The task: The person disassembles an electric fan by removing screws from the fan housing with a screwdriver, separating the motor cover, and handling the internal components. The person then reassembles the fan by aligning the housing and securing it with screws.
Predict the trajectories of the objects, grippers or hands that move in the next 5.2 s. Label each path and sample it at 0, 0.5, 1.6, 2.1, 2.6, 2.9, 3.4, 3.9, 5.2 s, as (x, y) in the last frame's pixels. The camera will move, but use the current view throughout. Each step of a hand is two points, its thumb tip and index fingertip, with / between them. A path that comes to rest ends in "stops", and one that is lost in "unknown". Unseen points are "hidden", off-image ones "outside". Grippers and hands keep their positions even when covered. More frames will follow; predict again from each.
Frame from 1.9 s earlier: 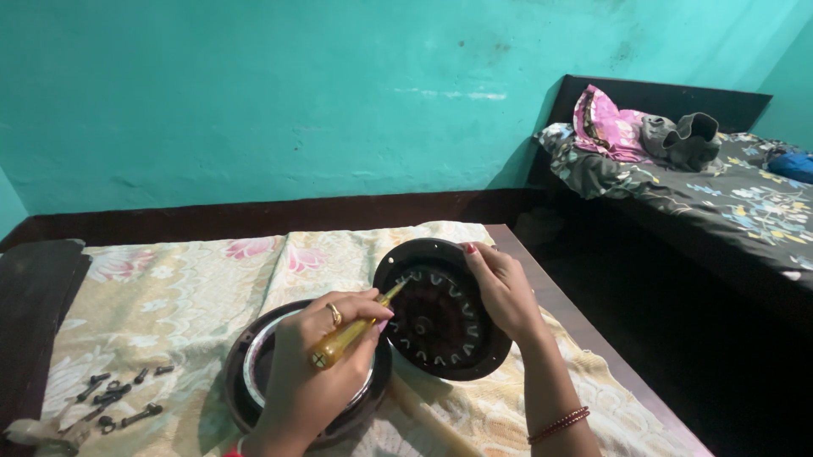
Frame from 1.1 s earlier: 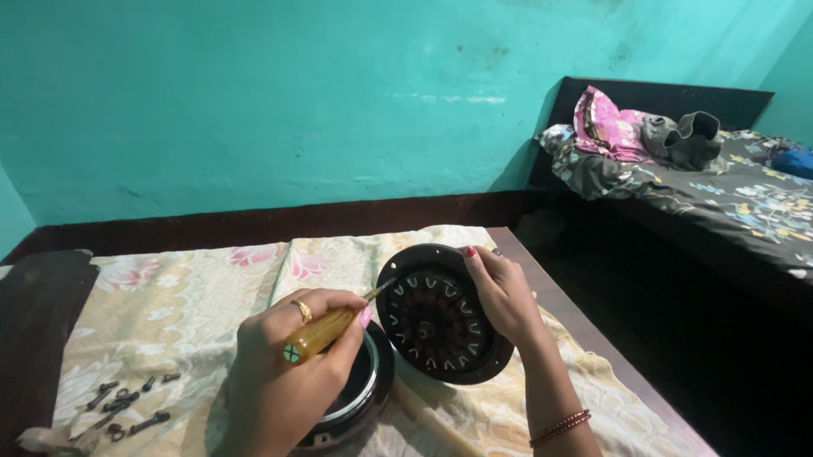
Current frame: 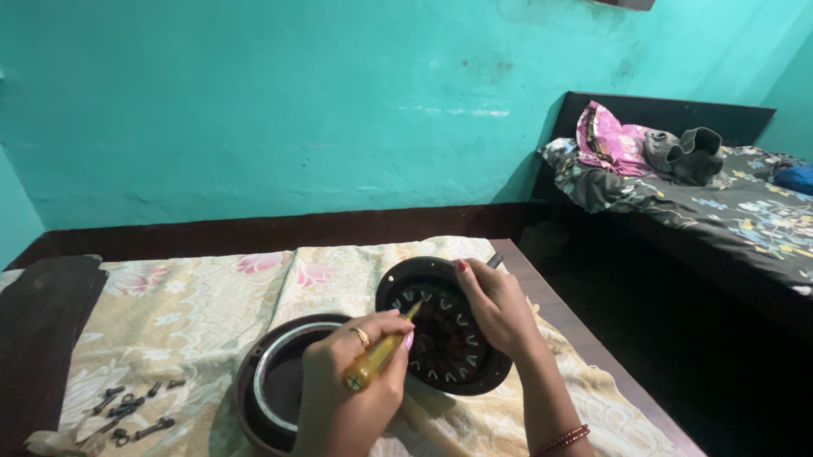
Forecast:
yellow-handled screwdriver: (381, 352) (354, 339) (405, 415) (409, 420) (424, 374) (371, 344) (353, 344) (381, 348) (393, 370)
left hand: (405, 335)/(404, 322) (380, 328)/(383, 311) (406, 435)/(422, 414) (414, 425)/(431, 422) (444, 370)/(446, 368) (390, 344)/(391, 331) (379, 341)/(386, 336) (408, 342)/(408, 324) (422, 367)/(419, 369)
right hand: (462, 266)/(456, 263) (462, 267)/(454, 265) (476, 264)/(466, 265) (475, 263)/(466, 265) (474, 262)/(460, 264) (474, 266)/(461, 263) (477, 265)/(464, 265) (473, 266)/(463, 265) (486, 267)/(477, 267)

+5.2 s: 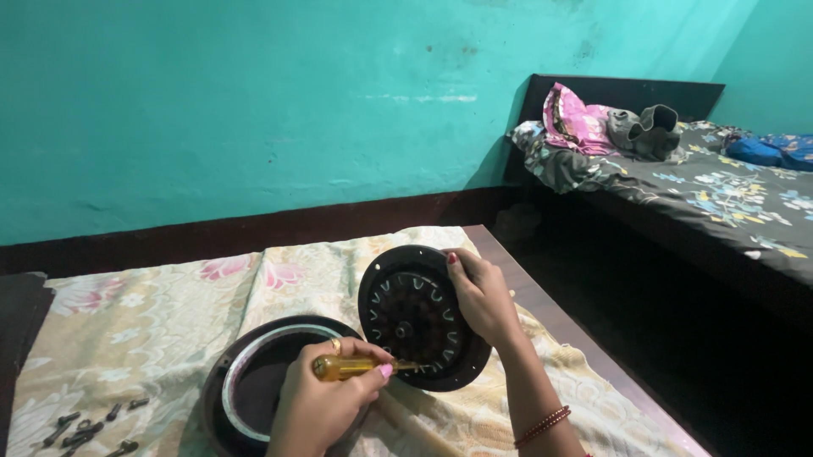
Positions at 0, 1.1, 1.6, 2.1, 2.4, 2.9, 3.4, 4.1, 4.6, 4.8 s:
yellow-handled screwdriver: (362, 367) (306, 347) (321, 349) (355, 432) outside stops
left hand: (391, 361)/(388, 363) (329, 346)/(330, 345) (340, 359)/(341, 355) outside/(382, 455) outside/(342, 444) (347, 406)/(345, 366) (361, 374)/(352, 325) (364, 372)/(348, 341) (357, 359)/(343, 331) (322, 336)/(311, 315)
right hand: (451, 256)/(444, 255) (449, 254)/(447, 257) (451, 255)/(445, 261) (468, 247)/(446, 260) (468, 256)/(452, 273) (478, 257)/(459, 286) (462, 294)/(450, 304) (447, 272)/(434, 283) (450, 276)/(442, 294) (451, 278)/(445, 300)

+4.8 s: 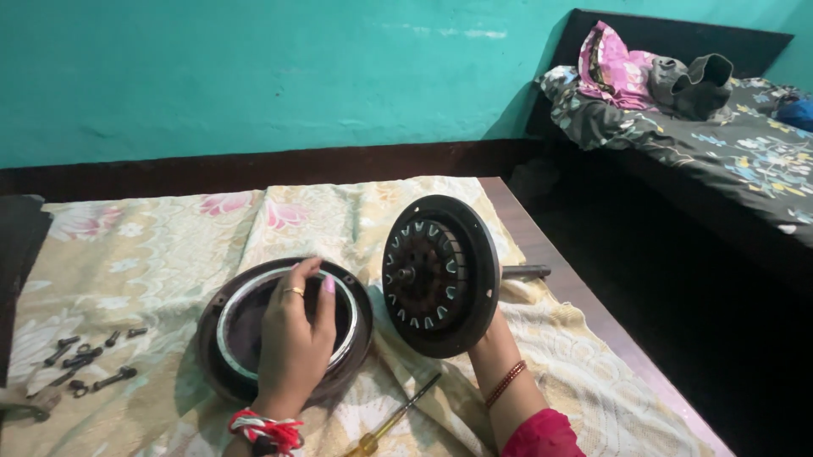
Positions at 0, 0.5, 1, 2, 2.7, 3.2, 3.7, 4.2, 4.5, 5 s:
yellow-handled screwdriver: (387, 425) (387, 425) (387, 425) (387, 425) (387, 425) (387, 425) (387, 425) (387, 425) (387, 425) (367, 440)
fan motor cover with stator and rod: (442, 275) (410, 279) (397, 294) (251, 308) (259, 328) (262, 333) (255, 334) (274, 326) stops
round fan housing with silver rotor ring: (286, 330) (265, 337) (264, 338) (230, 391) (218, 409) (222, 410) (221, 418) (233, 424) (250, 423) (251, 411)
left hand: (328, 283)/(317, 261) (287, 286)/(286, 272) (186, 343)/(195, 324) (158, 344)/(213, 320) (158, 343)/(210, 319) (166, 342)/(206, 314) (176, 340)/(194, 317) (206, 344)/(194, 316) (202, 351)/(194, 316) (356, 423)/(346, 409)
right hand: (464, 233)/(456, 255) (483, 239)/(469, 265) (475, 220)/(460, 260) (266, 221)/(282, 258) (263, 260)/(274, 281) (260, 250)/(269, 280) (247, 266)/(258, 283) (303, 389)/(343, 286) (307, 402)/(353, 287) (349, 324)/(346, 295)

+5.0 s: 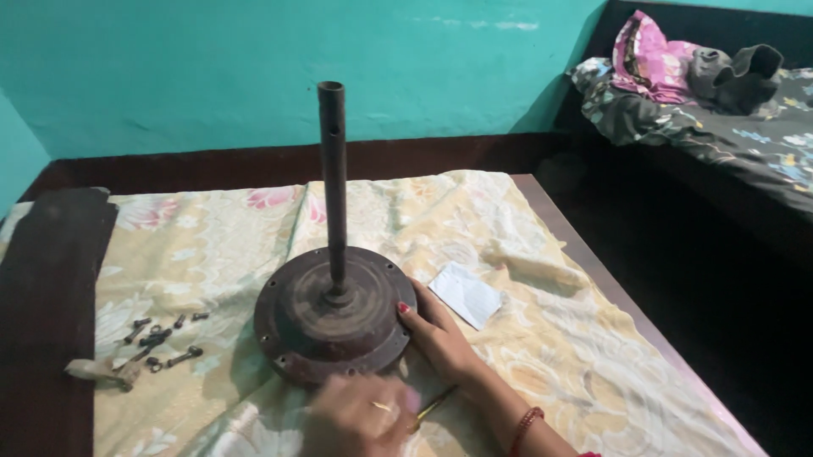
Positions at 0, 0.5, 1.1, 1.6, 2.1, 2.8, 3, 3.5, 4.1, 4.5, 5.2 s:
yellow-handled screwdriver: (414, 419) (356, 404) (319, 292) (378, 273) (317, 299) (381, 296) (368, 308) (336, 338) (341, 334) (311, 302) (254, 425)
fan motor cover with stator and rod: (335, 307) (336, 308) (361, 312) (327, 303) (355, 307) (316, 309) (313, 305) (307, 303) (331, 316) (344, 314) (335, 310)
round fan housing with silver rotor ring: (330, 378) (380, 366) (355, 387) (353, 386) (352, 384) (362, 380) (365, 379) (372, 376) (364, 382) (331, 389) (326, 383)
left hand: (409, 400)/(398, 388) (352, 423)/(362, 391) (331, 291)/(313, 254) (384, 311)/(390, 252) (331, 320)/(325, 252) (379, 230)/(387, 274) (379, 227)/(384, 274) (326, 246)/(344, 298) (328, 247)/(348, 297) (218, 179)/(293, 254) outside/(327, 426)
right hand: (403, 307)/(397, 281) (400, 309)/(393, 285) (399, 308)/(408, 293) (357, 385)/(361, 312) (346, 398)/(405, 275) (348, 393)/(382, 287) (345, 392)/(390, 280) (352, 397)/(394, 282) (351, 398)/(393, 288) (360, 396)/(352, 367) (358, 403)/(358, 352)

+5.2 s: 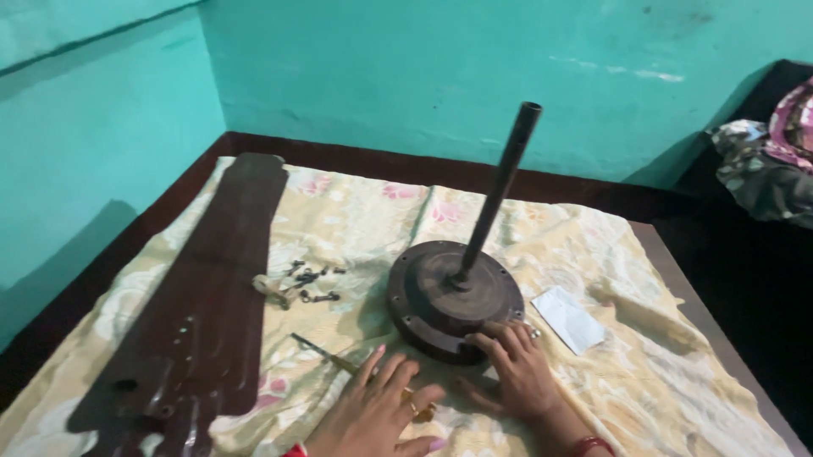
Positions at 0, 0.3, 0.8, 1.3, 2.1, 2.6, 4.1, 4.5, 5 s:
yellow-handled screwdriver: (362, 374) (382, 390) stops
dark metal screw: (327, 297) (327, 297) (327, 297) (327, 297) (327, 297) (327, 297) (327, 297) (327, 297) (385, 313)
left hand: (436, 444)/(434, 389) (364, 305)/(356, 281) (276, 297)/(274, 272) (276, 292)/(280, 285) (332, 296)/(334, 281) (401, 360)/(431, 331) (332, 290)/(351, 275) (302, 271)/(304, 268) (326, 272)/(322, 270)
right hand: (464, 379)/(474, 333) (461, 368)/(466, 331) (328, 295)/(325, 285) (298, 295)/(288, 290) (458, 306)/(452, 298) (472, 350)/(462, 336) (504, 301)/(518, 280) stops

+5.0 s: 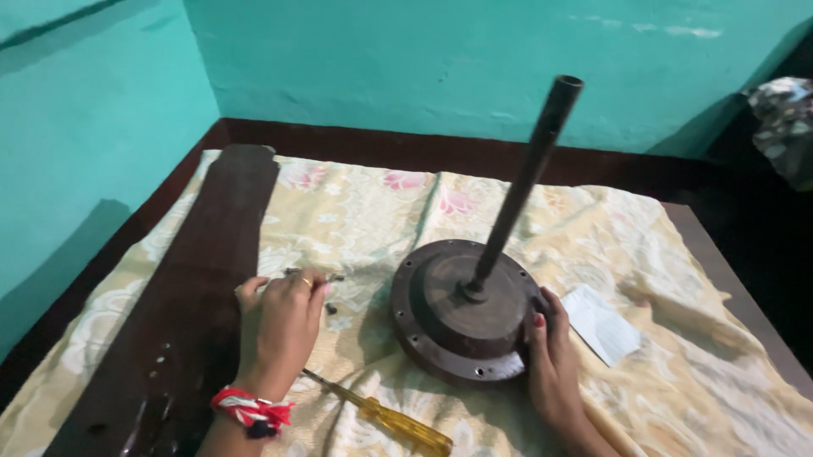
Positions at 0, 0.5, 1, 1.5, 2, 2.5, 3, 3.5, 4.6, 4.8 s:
yellow-handled screwdriver: (384, 414) (384, 414) (384, 414) (396, 428) (422, 372) (480, 229) (524, 246) (535, 257) stops
fan motor cover with stator and rod: (467, 302) (471, 305) (471, 305) (471, 305) (471, 305) (479, 309) (509, 304) (495, 313) stops
dark metal screw: (392, 330) (474, 353) (486, 350) (482, 362) stops
left hand: (325, 288)/(322, 284) (473, 359)/(470, 348) (449, 384)/(445, 376) outside/(416, 411) (415, 405)/(422, 373) (502, 247)/(473, 136) (553, 273)/(554, 175) (554, 286)/(562, 189) (547, 292)/(555, 188) (558, 292)/(556, 189)
right hand: (538, 318)/(544, 292) (488, 376)/(492, 357) (496, 367)/(494, 346) (489, 378)/(487, 359) (495, 381)/(491, 355) (490, 387)/(480, 359) (487, 386)/(484, 368) stops

